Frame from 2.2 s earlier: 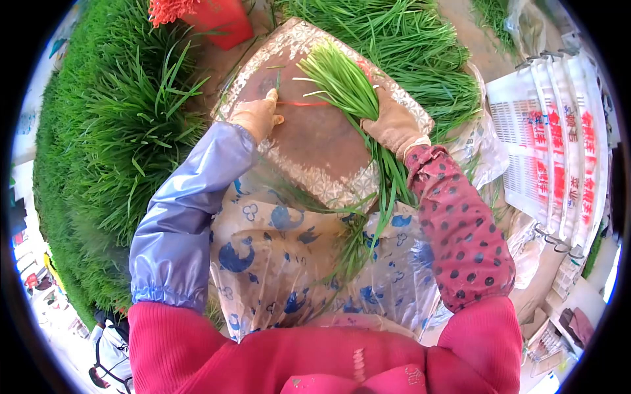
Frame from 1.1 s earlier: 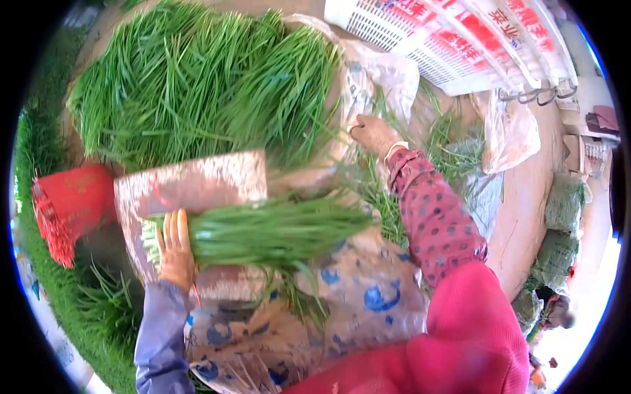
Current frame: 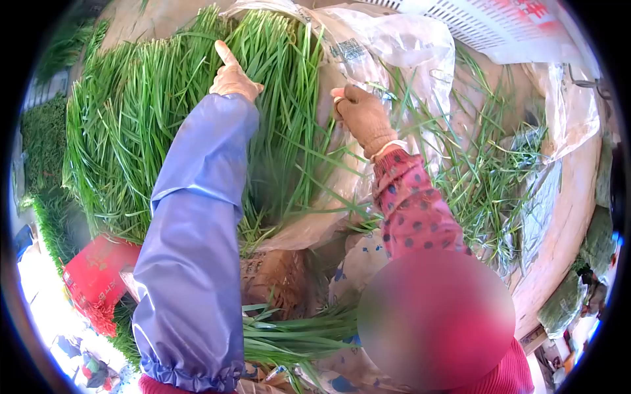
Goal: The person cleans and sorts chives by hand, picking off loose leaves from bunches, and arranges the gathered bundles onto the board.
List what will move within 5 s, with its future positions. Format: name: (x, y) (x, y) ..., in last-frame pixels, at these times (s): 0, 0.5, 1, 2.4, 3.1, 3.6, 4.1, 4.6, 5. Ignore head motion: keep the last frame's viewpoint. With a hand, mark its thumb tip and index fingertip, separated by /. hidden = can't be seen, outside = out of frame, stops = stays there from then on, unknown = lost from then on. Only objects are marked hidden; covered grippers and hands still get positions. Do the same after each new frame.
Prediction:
bunch of green chives: hidden hidden (279, 91) (311, 142) (316, 153) (319, 132) (382, 169) (498, 220) hidden
left hand: (259, 86)/(216, 45) (255, 94)/(226, 45) (260, 88)/(234, 58) (333, 135)/(328, 50) (343, 133)/(334, 49) (343, 69)/(333, 30) (316, 105)/(315, 98) (316, 317)/(341, 251) unknown
right hand: (339, 103)/(336, 97) (280, 18)/outside (435, 28)/(437, 29) (326, 96)/(332, 63) (349, 86)/(357, 59) (356, 87)/(357, 77) (488, 138)/(473, 106) (574, 220)/(580, 193) unknown

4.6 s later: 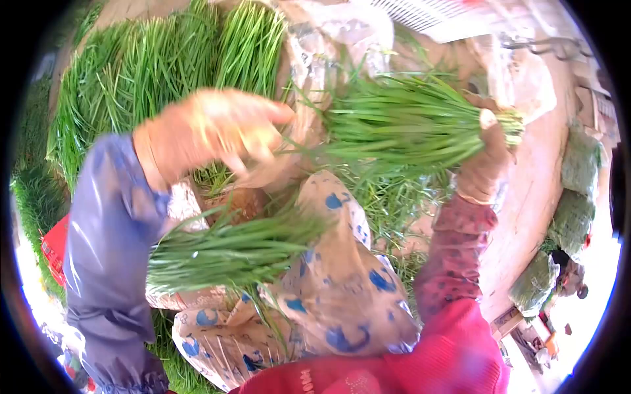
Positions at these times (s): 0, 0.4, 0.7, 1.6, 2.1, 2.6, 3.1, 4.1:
bunch of green chives: (414, 126) (436, 351) outside (386, 86) (371, 127) (414, 96) (463, 171) outside
left hand: (259, 128)/(280, 116) outside/(479, 256) (358, 365)/(420, 302) (355, 103)/(359, 89) (341, 126)/(349, 112) (370, 147)/(346, 80) (421, 364)/(424, 284) outside
right hand: (486, 118)/(490, 101) (544, 347)/(570, 308) outside (358, 145)/(370, 103) (377, 171)/(372, 150) (365, 106)/(371, 97) (479, 154)/(473, 143) outside

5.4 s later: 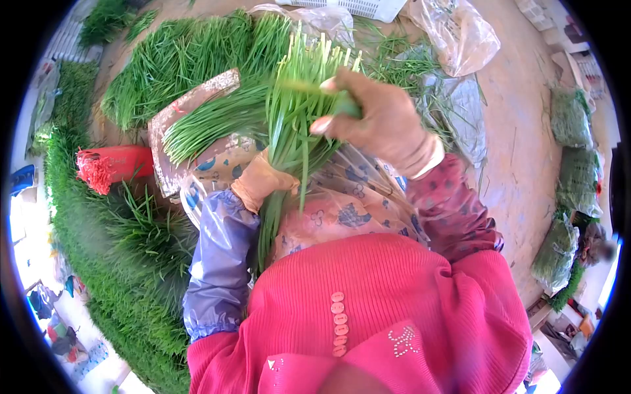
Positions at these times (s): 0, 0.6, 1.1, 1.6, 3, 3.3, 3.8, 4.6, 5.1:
bunch of green chives: (296, 133) (307, 133) (312, 136) (309, 131) (314, 118) (316, 122) (306, 134) (287, 129) (293, 129)
left hand: (295, 188)/(305, 160) (303, 180)/(308, 151) (303, 190)/(312, 159) (303, 184)/(312, 152) (310, 169)/(315, 144) (307, 177)/(314, 150) (298, 190)/(306, 162) (287, 183)/(286, 163) (292, 189)/(287, 155)
right hand: (327, 124)/(333, 88) (343, 64)/(339, 69) (472, 69)/(483, 66) (375, 77)/(367, 74) (501, 84)/(498, 109) (449, 102)/(452, 92) (420, 52)/(418, 37) (399, 89)/(393, 81) (398, 95)/(388, 79)

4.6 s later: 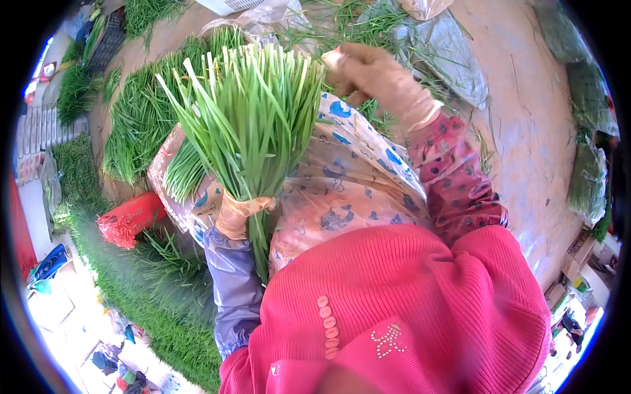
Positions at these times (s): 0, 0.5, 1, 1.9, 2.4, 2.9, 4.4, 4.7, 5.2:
bunch of green chives: (251, 146) (253, 147) (263, 157) (234, 159) (278, 173) (299, 170) (276, 146) (295, 129) (306, 132)
left hand: (268, 198)/(263, 177) (271, 205)/(257, 173) (269, 219)/(268, 193) (246, 223)/(246, 199) (272, 234)/(273, 208) (272, 236)/(276, 197) (269, 165)/(264, 126) (271, 174)/(266, 122) (266, 176)/(283, 131)
right hand: (334, 66)/(331, 58) (340, 72)/(328, 57) (334, 96)/(312, 51) (307, 147)/(300, 150) (442, 38)/(432, 29) (323, 104)/(288, 76) (268, 131)/(254, 115) (404, 3)/(396, 7) (363, 87)/(367, 80)

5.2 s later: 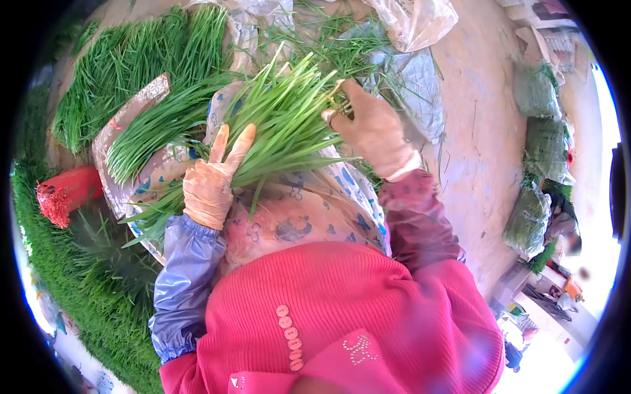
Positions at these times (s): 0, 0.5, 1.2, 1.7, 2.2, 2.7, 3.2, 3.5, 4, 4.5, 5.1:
bunch of green chives: (271, 136) (267, 149) (263, 155) (257, 155) (263, 155) (262, 157) (264, 160) (264, 158) (263, 160) (268, 162) (224, 149)
left hand: (219, 173)/(251, 130) (212, 164)/(270, 139) (214, 168)/(273, 145) (217, 165)/(279, 145) (216, 171)/(276, 150) (225, 168)/(281, 151) (217, 175)/(272, 158) (218, 172)/(276, 155) (217, 177)/(277, 161) (219, 182)/(254, 149) (220, 231)/(217, 185)
right hand: (343, 105)/(348, 99) (337, 109)/(354, 107) (365, 109)/(368, 110) (304, 111)/(307, 105) (409, 69)/(402, 68) (296, 115)/(310, 117) (387, 114)/(392, 114) (299, 110)/(308, 105) (380, 81)/(383, 80) (306, 101)/(297, 93) (337, 45)/(314, 22)

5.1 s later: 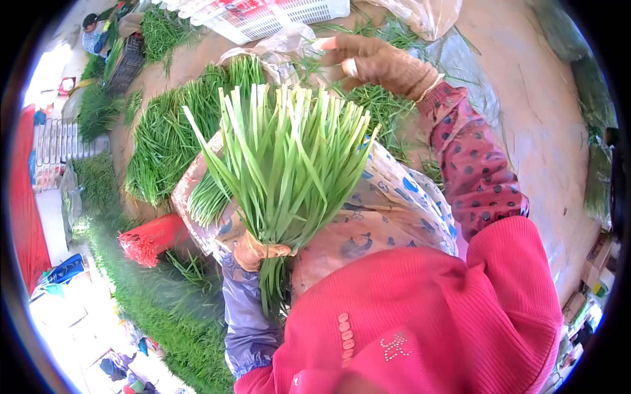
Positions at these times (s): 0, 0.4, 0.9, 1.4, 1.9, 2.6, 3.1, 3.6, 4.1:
bunch of green chives: (284, 185) (273, 189) (264, 197) (278, 208) (288, 206) (302, 203) (299, 201) (266, 203) (227, 207)
left hand: (290, 254)/(285, 216) (284, 245)/(283, 217) (282, 256)/(281, 225) (289, 269)/(280, 223) (294, 267)/(287, 222) (299, 264)/(296, 223) (295, 263)/(293, 225) (276, 266)/(279, 231) (245, 264)/(260, 253)
right hand: (342, 72)/(319, 57) (319, 100)/(311, 96) outside (312, 75)/(300, 53) (284, 156)/(277, 145) (288, 151)/(274, 121) (310, 69)/(320, 63) (301, 93)/(295, 89) (325, 163)/(319, 158)

